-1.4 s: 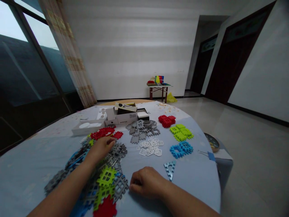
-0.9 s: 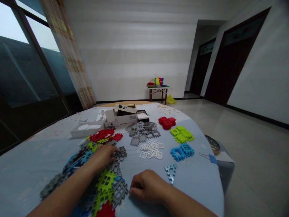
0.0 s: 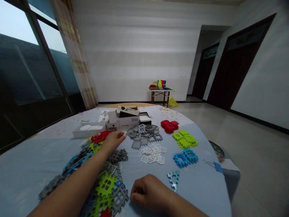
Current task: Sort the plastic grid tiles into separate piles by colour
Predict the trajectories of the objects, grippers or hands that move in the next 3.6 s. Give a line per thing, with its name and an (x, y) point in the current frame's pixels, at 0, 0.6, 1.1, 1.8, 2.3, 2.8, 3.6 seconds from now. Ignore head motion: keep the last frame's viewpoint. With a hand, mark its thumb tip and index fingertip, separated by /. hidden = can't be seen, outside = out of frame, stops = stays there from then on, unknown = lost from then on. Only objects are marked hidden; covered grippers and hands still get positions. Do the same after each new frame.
left hand: (126, 136)/(125, 135) (125, 159)/(126, 157) (119, 141)/(117, 143) (129, 141)/(127, 139) (122, 162)/(127, 149) (126, 143)/(124, 144) (122, 139)/(119, 134)

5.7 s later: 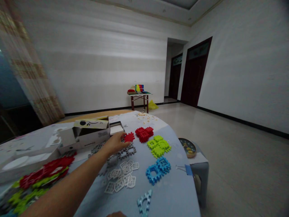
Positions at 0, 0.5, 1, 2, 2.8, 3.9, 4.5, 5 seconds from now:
small red tile: (129, 137) (142, 131) hidden hidden hidden hidden hidden hidden
dark grey square tile: (71, 199) (71, 199) (71, 199) (56, 183) hidden hidden hidden hidden
left hand: (131, 142)/(127, 135) (144, 131)/(139, 128) (96, 155)/(96, 153) (66, 181)/(67, 169) (92, 150)/(89, 145) (82, 185)/(80, 191) (90, 179)/(91, 175) outside/(65, 215)

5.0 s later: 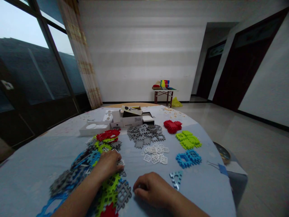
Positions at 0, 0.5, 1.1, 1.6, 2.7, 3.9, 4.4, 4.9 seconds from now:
green four-pane tile: (112, 181) (112, 181) (112, 181) (112, 181) (112, 181) (183, 138) (184, 137) hidden
left hand: (122, 166)/(121, 161) (121, 151)/(120, 149) (140, 138)/(137, 134) (113, 177)/(116, 167) (108, 184)/(115, 175) unknown
right hand: (138, 193)/(133, 192) (138, 194)/(133, 194) (138, 194)/(133, 194) (138, 194)/(134, 194) (137, 192)/(134, 193) (182, 140)/(184, 133) (181, 134)/(184, 131) (147, 146)/(145, 143)

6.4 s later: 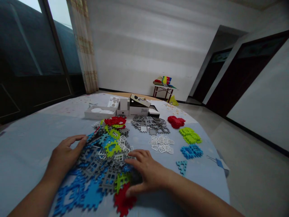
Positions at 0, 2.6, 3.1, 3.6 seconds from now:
large red tile: (125, 200) (176, 119) (173, 119) hidden
right hand: (129, 197)/(124, 162) (175, 120)/(178, 115) (172, 115)/(176, 113) (151, 126)/(149, 123)

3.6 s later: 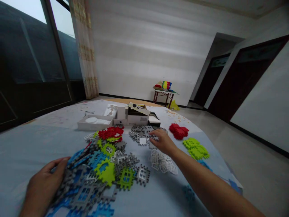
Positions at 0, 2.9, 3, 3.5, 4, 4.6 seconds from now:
grey tile with white window: (143, 174) (143, 174) (143, 174) (143, 173) (143, 172) (154, 132)
right hand: (151, 139)/(150, 135) (167, 156)/(164, 148) (153, 168)/(152, 155) (146, 175)/(143, 180) (140, 186)/(141, 163) (154, 136)/(157, 125)

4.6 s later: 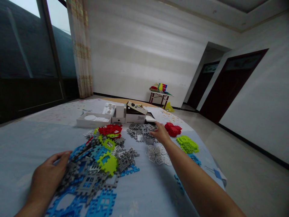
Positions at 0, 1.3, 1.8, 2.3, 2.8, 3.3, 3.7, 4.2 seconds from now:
grey four-pane tile: (123, 160) (128, 169) (132, 167) (148, 141) hidden hidden hidden hidden
grey lattice tile: (132, 154) (132, 154) (132, 154) (132, 154) (132, 154) (133, 155) (135, 156) (146, 131)
right hand: (151, 133)/(153, 123) (135, 165)/(131, 164) (133, 182)/(133, 160) (148, 146)/(148, 136) (141, 151)/(137, 145) (139, 161)/(135, 154) (141, 163)/(140, 157) (144, 138)/(144, 132)

